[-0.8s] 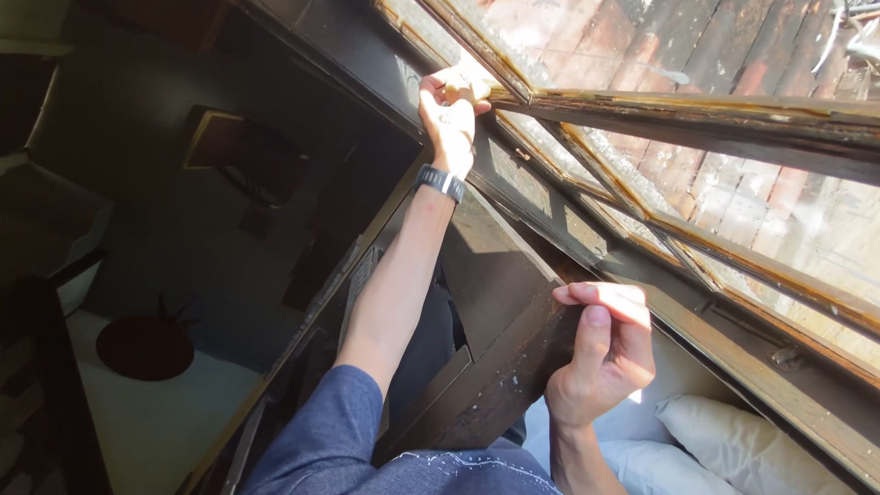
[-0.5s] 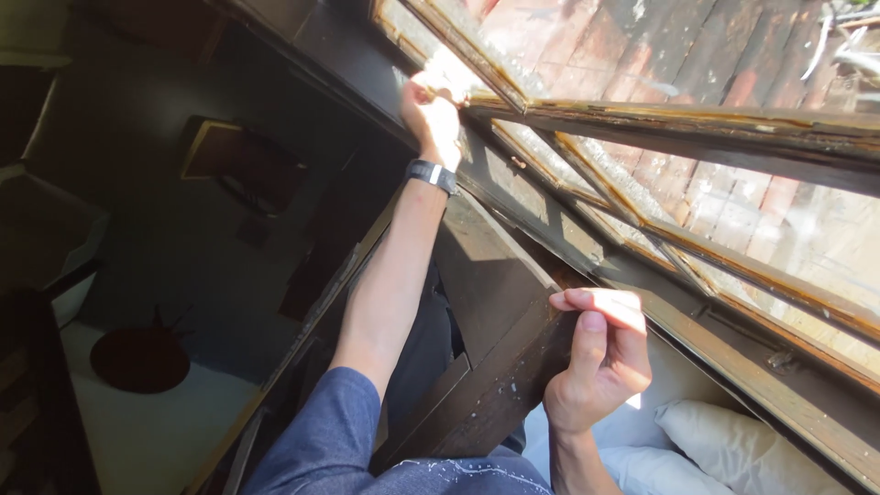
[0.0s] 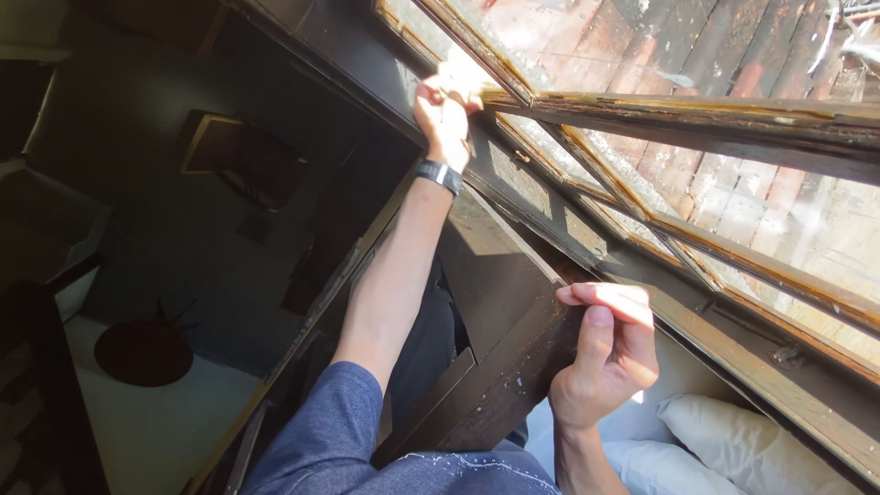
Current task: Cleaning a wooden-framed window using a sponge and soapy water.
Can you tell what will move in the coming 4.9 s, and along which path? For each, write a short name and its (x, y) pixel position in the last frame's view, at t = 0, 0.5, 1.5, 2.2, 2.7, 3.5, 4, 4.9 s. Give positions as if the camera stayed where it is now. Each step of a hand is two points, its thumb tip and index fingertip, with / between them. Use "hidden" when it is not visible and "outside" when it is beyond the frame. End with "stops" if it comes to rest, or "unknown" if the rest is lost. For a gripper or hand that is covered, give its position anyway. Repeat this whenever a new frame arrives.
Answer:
yellow sponge: (459, 77) (412, 30) (460, 70) (440, 49) (427, 34) (390, 11) (396, 26) (475, 81)
left hand: (443, 82)/(438, 90) (405, 37)/(400, 33) (433, 56)/(436, 62) (431, 115)/(440, 88) (401, 39)/(427, 31) (400, 11)/outside (406, 57)/(392, 32) (485, 89)/(465, 84)

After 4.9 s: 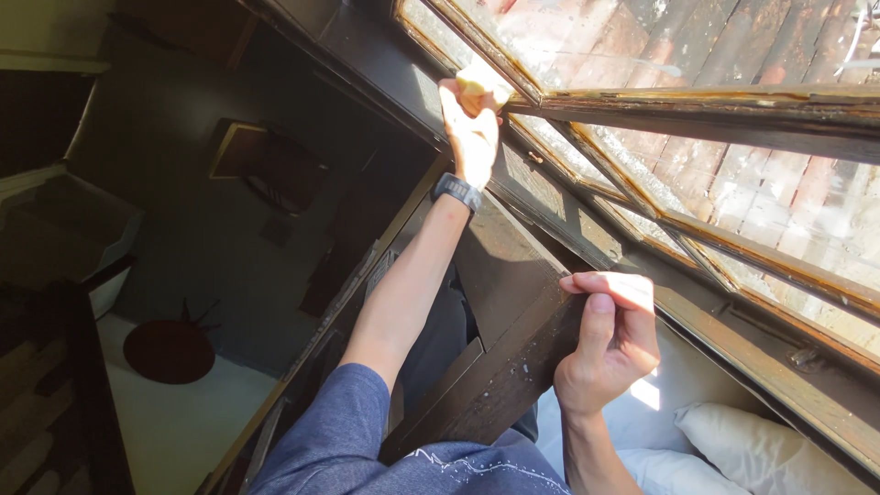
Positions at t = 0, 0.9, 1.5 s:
yellow sponge: (480, 85) (433, 54) (465, 82)
left hand: (490, 93)/(470, 88) (423, 71)/(425, 61) (461, 82)/(455, 77)
right hand: (603, 294)/(584, 285) (599, 292)/(578, 284) (585, 290)/(562, 281)

